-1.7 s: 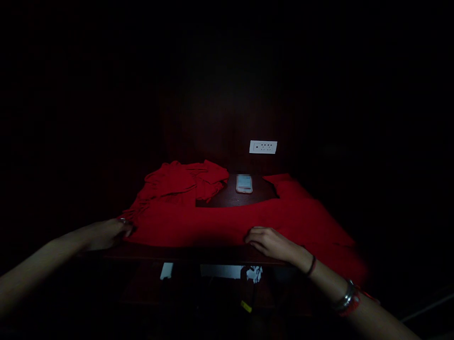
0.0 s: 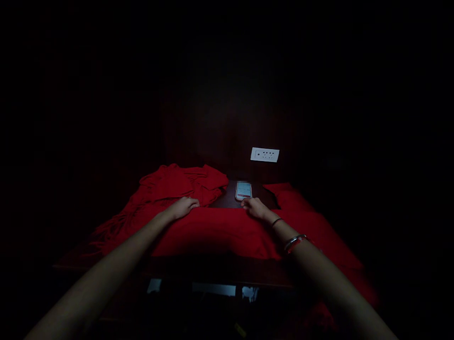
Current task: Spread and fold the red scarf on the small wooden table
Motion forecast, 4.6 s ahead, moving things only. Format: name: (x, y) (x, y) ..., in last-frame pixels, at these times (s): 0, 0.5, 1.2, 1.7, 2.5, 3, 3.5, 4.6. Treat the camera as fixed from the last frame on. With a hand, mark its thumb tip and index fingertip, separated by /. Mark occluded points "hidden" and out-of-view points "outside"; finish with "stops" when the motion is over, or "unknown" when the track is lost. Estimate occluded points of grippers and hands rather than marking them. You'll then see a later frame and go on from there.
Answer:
left hand: (199, 206)/(199, 211) (178, 222)/(186, 208) (167, 233)/(176, 215) (163, 253)/(178, 233) (189, 239)/(193, 237) (195, 242)/(195, 220) (201, 251)/(205, 225) (229, 229)/(231, 216)
right hand: (247, 208)/(242, 208) (247, 210)/(242, 210) (241, 227)/(240, 214) (249, 250)/(243, 229) (261, 259)/(256, 257) (249, 254)/(249, 232) (243, 243)/(247, 224) (279, 246)/(279, 228)

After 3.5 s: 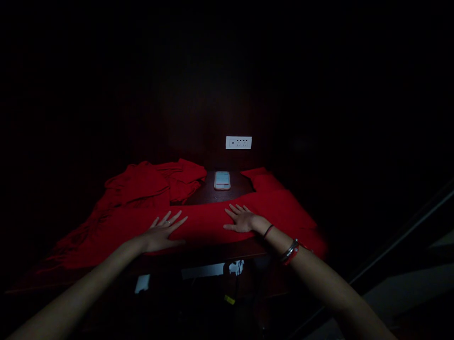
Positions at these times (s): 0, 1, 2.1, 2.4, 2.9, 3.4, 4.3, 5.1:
left hand: (183, 243)/(186, 218) (210, 217)/(211, 206) (173, 199)/(170, 202) (175, 200)/(175, 202) (125, 218)/(126, 217) (110, 210)/(112, 209) (104, 218)/(96, 218) (108, 244)/(95, 250)
right hand: (223, 228)/(227, 210) (254, 224)/(255, 208) (202, 222)/(199, 220) (193, 204)/(191, 200) (193, 199)/(192, 201) (185, 203)/(183, 204) (175, 204)/(174, 201) (154, 236)/(157, 240)

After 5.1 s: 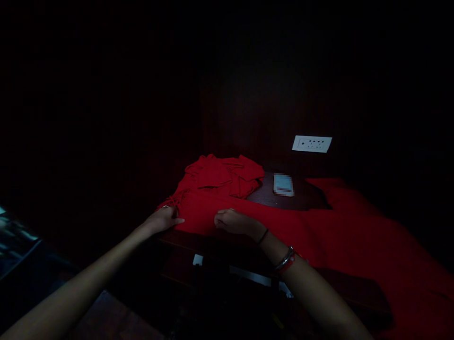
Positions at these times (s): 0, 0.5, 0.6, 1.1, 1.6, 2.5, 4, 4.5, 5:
left hand: (184, 217)/(176, 219) (183, 201)/(179, 204) (182, 201)/(177, 204) (178, 215)/(176, 217) (180, 212)/(173, 213) (184, 207)/(184, 202) (165, 223)/(181, 225) (167, 220)/(174, 226) (195, 204)/(190, 205)
right hand: (217, 224)/(218, 227) (213, 222)/(213, 221) (210, 224)/(209, 217) (216, 236)/(214, 225) (261, 245)/(258, 245) (275, 252)/(267, 250) (295, 252)/(284, 249) (302, 260)/(289, 255) (253, 228)/(250, 207)

